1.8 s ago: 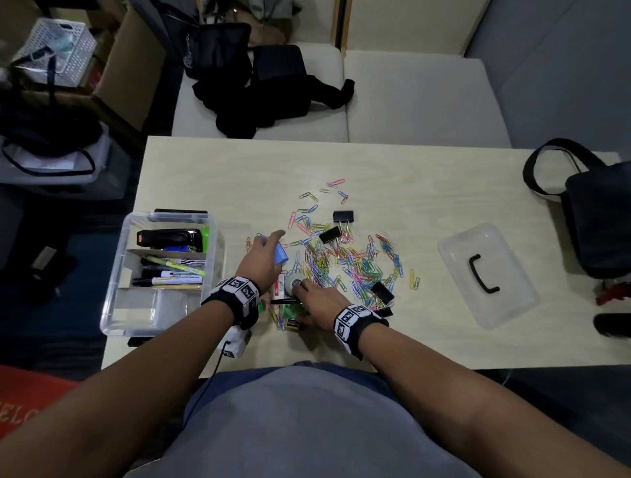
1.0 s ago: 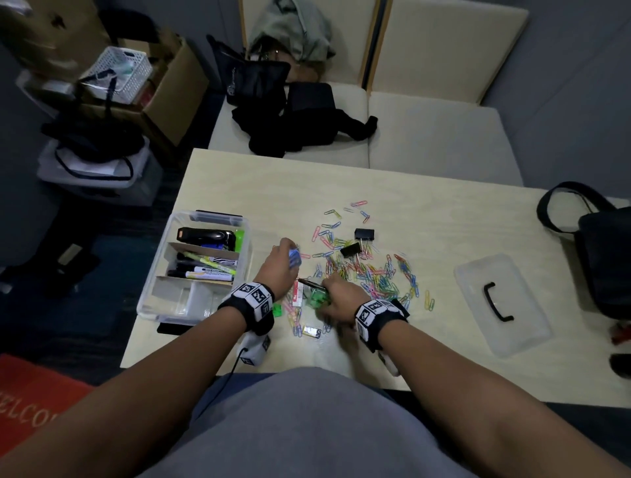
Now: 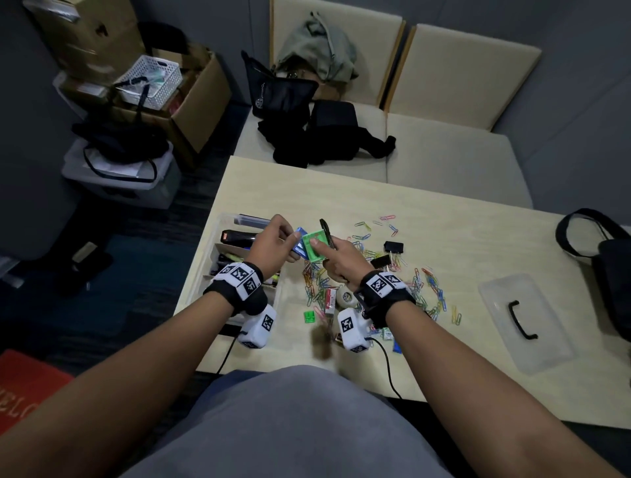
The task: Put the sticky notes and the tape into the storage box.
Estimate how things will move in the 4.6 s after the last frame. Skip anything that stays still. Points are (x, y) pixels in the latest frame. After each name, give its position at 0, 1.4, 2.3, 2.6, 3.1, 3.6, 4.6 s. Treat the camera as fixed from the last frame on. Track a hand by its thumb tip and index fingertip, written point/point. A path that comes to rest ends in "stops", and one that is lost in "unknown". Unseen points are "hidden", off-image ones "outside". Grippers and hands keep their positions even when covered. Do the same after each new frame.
green sticky note pad: (315, 245) (251, 310) (258, 308) stops
black pen: (326, 233) (227, 302) (232, 296) (236, 283) (237, 251) (236, 253) hidden
left hand: (299, 232)/(290, 235) (245, 221)/(251, 213) (238, 224)/(249, 216) (238, 224)/(249, 217) (232, 222)/(251, 215) (228, 224)/(251, 214) (332, 249)/(339, 244)
right hand: (312, 238)/(314, 249) (244, 304)/(246, 298) (262, 295)/(254, 292) (253, 292)/(251, 286) (264, 261)/(254, 256) (255, 270)/(247, 266) (358, 279)/(352, 275)

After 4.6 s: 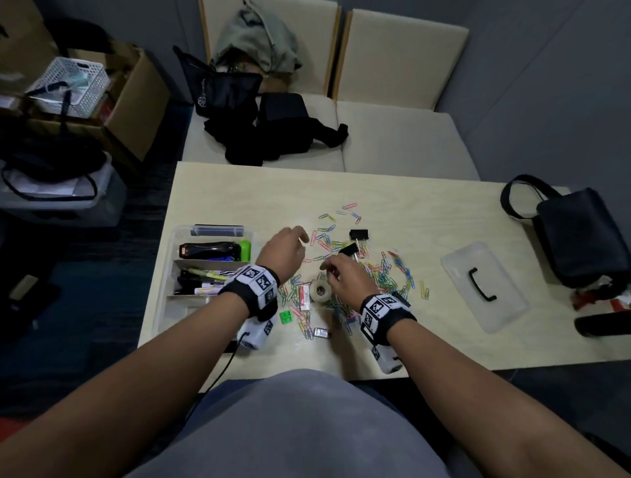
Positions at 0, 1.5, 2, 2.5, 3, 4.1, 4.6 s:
roll of tape: (320, 291) (322, 289) (320, 288) (324, 271) (274, 268) hidden hidden
small red and white box: (305, 297) hidden (307, 289) (286, 265) (259, 234) (210, 235) (211, 235)
left hand: (299, 246)/(305, 240) (310, 299)/(294, 286) (315, 294)/(295, 290) (315, 275)/(305, 279) (249, 235)/(251, 245) (200, 240)/(206, 247) (202, 239)/(206, 246)
right hand: (329, 273)/(323, 269) (330, 289)/(338, 287) (325, 283)/(331, 282) (325, 267)/(324, 268) (279, 255)/(284, 258) (230, 301)/(228, 303) (227, 310)/(221, 312)

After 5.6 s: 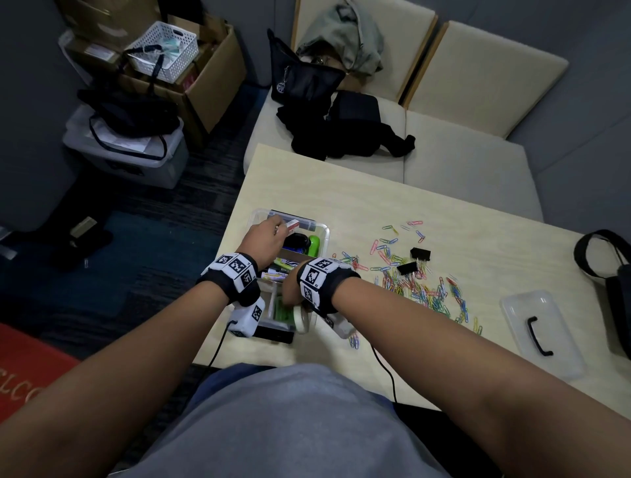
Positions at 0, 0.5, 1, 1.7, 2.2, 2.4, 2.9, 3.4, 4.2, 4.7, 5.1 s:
roll of tape: (301, 317) (305, 319) hidden hidden hidden hidden hidden hidden hidden (288, 318) (288, 318)
right hand: (291, 292)/(300, 293) (295, 304)/(298, 295) (288, 292)/(291, 290) (293, 297)/(291, 299) (291, 309)/(287, 306) (290, 307)/(291, 302) (284, 306)/(282, 301) (299, 319)/(296, 320) (293, 301)/(292, 305) (316, 304)/(304, 297) (302, 298)/(292, 295)

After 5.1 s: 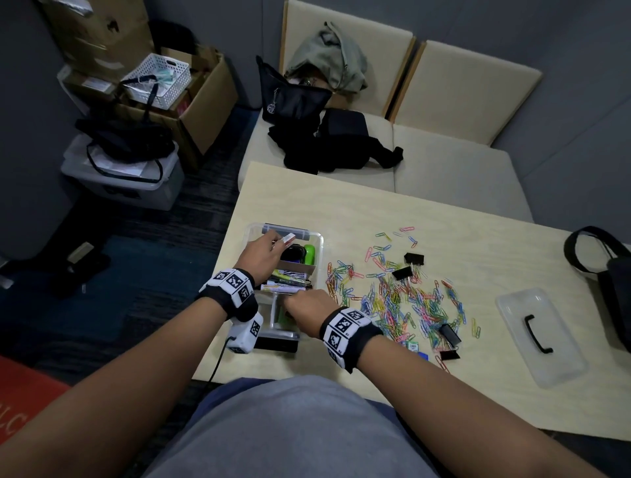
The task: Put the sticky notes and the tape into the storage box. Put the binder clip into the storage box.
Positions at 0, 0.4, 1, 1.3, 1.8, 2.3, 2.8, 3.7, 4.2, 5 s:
small red and white box: (287, 239) (288, 244) (303, 273) (298, 295) hidden hidden hidden hidden hidden hidden
small pale green sharpener: (413, 347) (413, 347) (413, 347) (413, 347) (413, 347) (413, 347) (413, 347) (413, 347) (413, 347) (418, 310)
left hand: (281, 240)/(281, 248) (285, 244)/(283, 249) (296, 270)/(298, 273) (280, 280)/(291, 276) (285, 281)/(285, 276) (289, 291)/(286, 287) (291, 304)/(295, 304) (364, 302)/(362, 304) (404, 336)/(408, 328) (420, 310)/(421, 308)
right hand: (300, 306)/(289, 304) (295, 308)/(287, 303) (311, 267)/(313, 265) (305, 284)/(306, 281) (297, 300)/(288, 287) (309, 308)/(302, 310) (315, 287)/(312, 282) (408, 322)/(406, 315) (422, 359)/(425, 346) (454, 311)/(445, 318)

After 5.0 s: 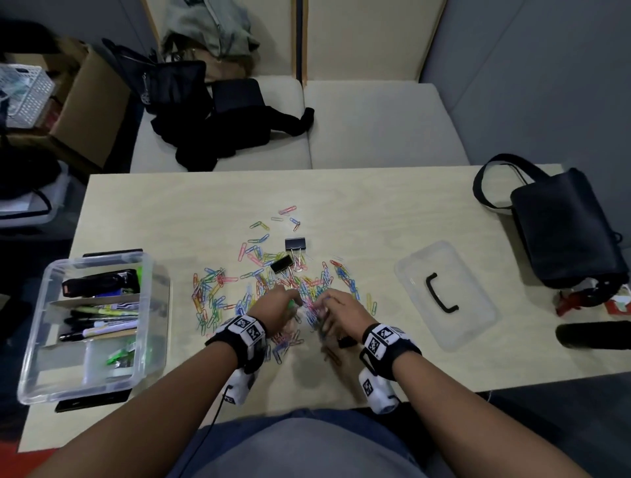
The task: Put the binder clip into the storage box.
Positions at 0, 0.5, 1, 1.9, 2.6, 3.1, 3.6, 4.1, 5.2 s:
small pale green sharpener: (294, 306) hidden hidden hidden (187, 281) hidden hidden hidden hidden
black binder clip: (282, 264) (288, 261) (283, 266) (250, 264) (195, 277) (99, 287) (42, 300) (39, 302) (17, 346)
black binder clip: (295, 243) (295, 243) (293, 245) hidden (209, 273) (117, 288) (75, 297) (73, 298) (24, 370)
left hand: (295, 305)/(299, 301) (289, 261)/(279, 262) (284, 268)/(275, 263) (257, 267)/(250, 269) (214, 284)/(211, 282) (122, 292)/(129, 296) (72, 295)/(66, 307) (73, 297)/(70, 305) (59, 273)/(57, 282)
right hand: (326, 300)/(318, 309) (314, 266)/(324, 271) (297, 251)/(298, 234) (310, 240)/(312, 237) (218, 266)/(218, 263) (148, 271)/(156, 275) (112, 347)/(112, 340) (105, 348)/(113, 342) (40, 341)/(38, 339)

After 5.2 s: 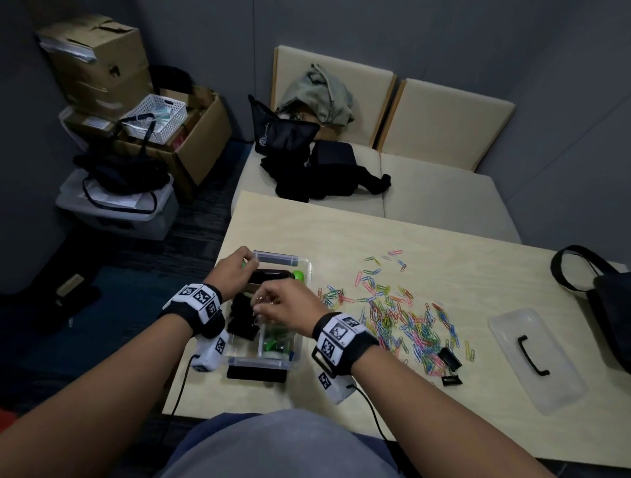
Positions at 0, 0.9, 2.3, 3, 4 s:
left hand: (257, 259)/(251, 266) (251, 267)/(251, 272) (270, 263)/(275, 268) (271, 281)/(272, 272) (386, 321)/(390, 322)
right hand: (258, 307)/(256, 306) (236, 357)/(246, 346) (277, 293)/(277, 290) (300, 340)/(299, 333) (449, 351)/(443, 347)

